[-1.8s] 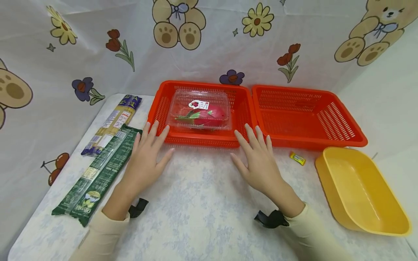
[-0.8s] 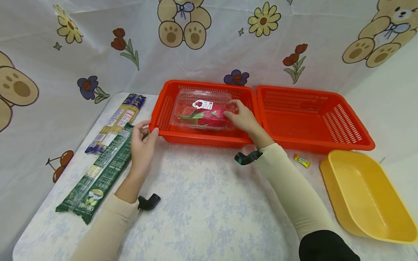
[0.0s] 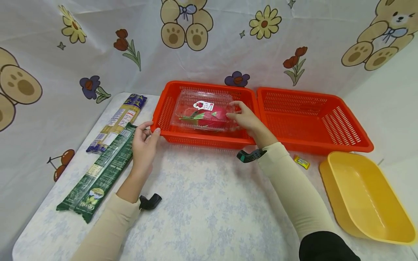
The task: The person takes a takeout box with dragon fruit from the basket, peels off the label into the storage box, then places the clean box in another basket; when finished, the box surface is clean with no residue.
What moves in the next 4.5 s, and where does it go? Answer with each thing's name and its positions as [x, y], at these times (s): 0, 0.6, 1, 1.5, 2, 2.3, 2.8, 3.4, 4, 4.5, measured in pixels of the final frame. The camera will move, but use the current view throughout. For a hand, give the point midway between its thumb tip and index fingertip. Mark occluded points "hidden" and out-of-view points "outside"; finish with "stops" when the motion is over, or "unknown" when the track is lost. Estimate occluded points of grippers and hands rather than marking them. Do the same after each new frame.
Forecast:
clear plastic takeout box with dragon fruit: [204, 112] [203, 112] [205, 112] [209, 107] [219, 109] [223, 123] [228, 174] [231, 183] stops
white dragon fruit label sticker: [204, 105] [202, 106] [203, 104] [207, 97] [219, 97] [223, 113] [223, 168] [229, 175] stops
right hand: [231, 109] [229, 108] [231, 107] [239, 102] [259, 105] [270, 122] [270, 174] [268, 183] stops

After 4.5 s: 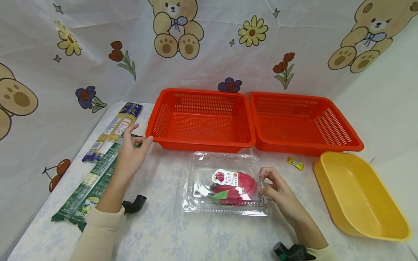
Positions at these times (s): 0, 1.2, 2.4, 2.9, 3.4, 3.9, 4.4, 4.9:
left hand: [147, 130] [197, 181] stops
right hand: [262, 183] [257, 180] [234, 181] [234, 183] [229, 181] [228, 186] [229, 183] [236, 177]

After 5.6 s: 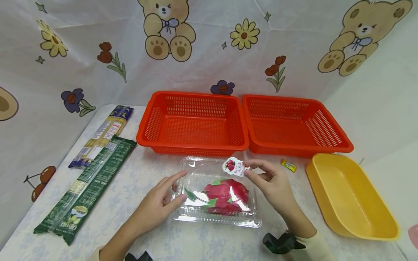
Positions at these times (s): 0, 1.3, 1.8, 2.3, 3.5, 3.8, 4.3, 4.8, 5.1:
white dragon fruit label sticker: [235, 167] [325, 153] [337, 173] [338, 187] [340, 190] stops
right hand: [248, 170] [338, 159] [348, 175] [348, 187] [353, 177] [354, 156] unknown

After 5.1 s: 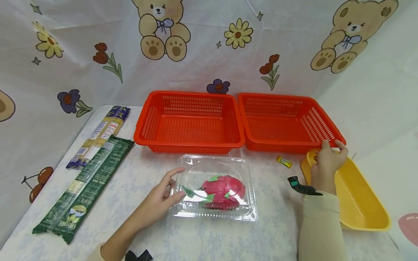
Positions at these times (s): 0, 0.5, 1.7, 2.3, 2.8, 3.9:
clear plastic takeout box with dragon fruit: [215, 188] [212, 186] [243, 143] [260, 118] [269, 110] [278, 119]
left hand: [187, 181] [185, 178] [212, 128] [236, 102] [250, 95] [272, 102]

